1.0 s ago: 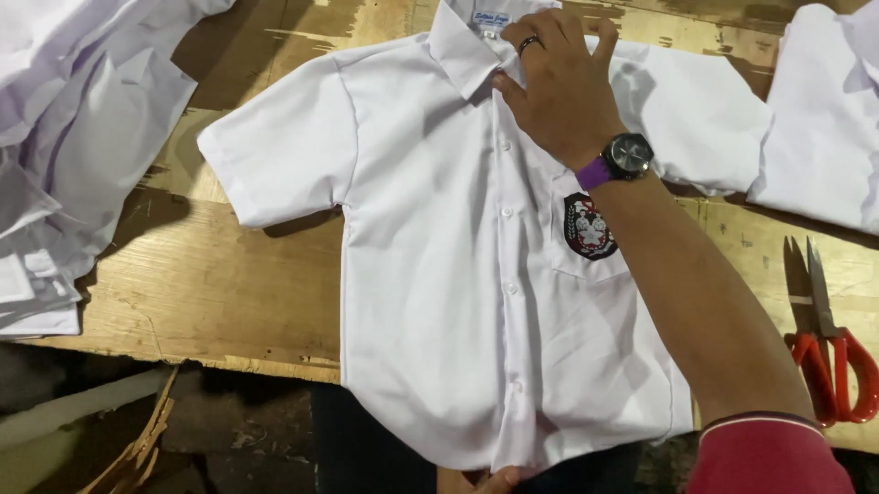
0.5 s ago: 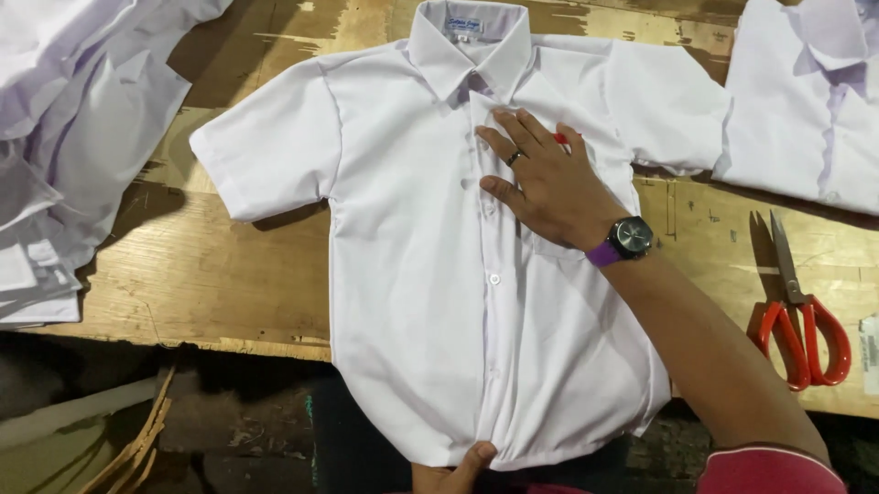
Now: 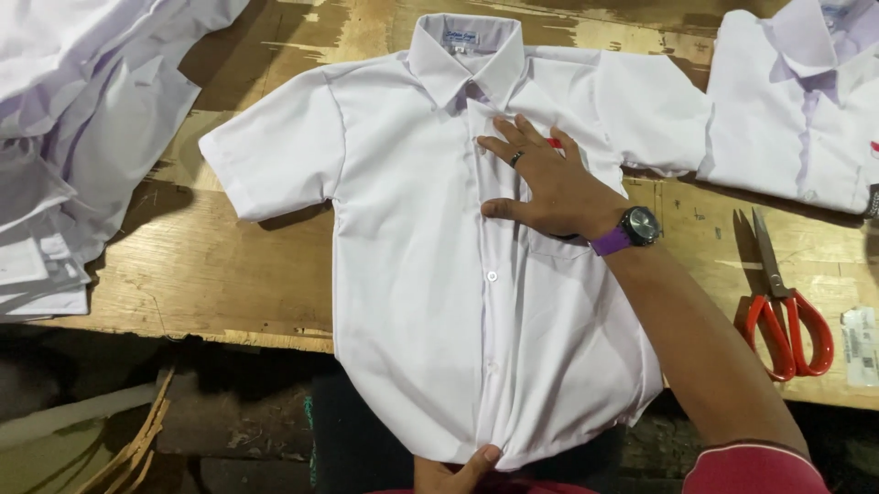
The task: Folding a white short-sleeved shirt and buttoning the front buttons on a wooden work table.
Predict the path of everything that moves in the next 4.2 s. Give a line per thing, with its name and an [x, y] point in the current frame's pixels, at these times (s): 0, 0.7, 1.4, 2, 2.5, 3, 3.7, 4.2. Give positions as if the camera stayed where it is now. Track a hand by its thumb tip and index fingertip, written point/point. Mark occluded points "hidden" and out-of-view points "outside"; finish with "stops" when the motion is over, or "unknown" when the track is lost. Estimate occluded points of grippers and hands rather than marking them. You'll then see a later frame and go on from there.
left hand: [493, 447]/[440, 403] [510, 470]/[489, 430] [263, 131]/[234, 96] [235, 106]/[221, 126] [357, 61]/[342, 74] [345, 47]/[342, 55] [439, 140]/[405, 84] [361, 70]/[344, 51]
right hand: [478, 209]/[478, 138] [493, 188]/[494, 133] [698, 141]/[710, 157] [733, 115]/[734, 111] [584, 62]/[598, 51] [607, 41]/[620, 57] [439, 45]/[457, 67] [586, 54]/[594, 36]

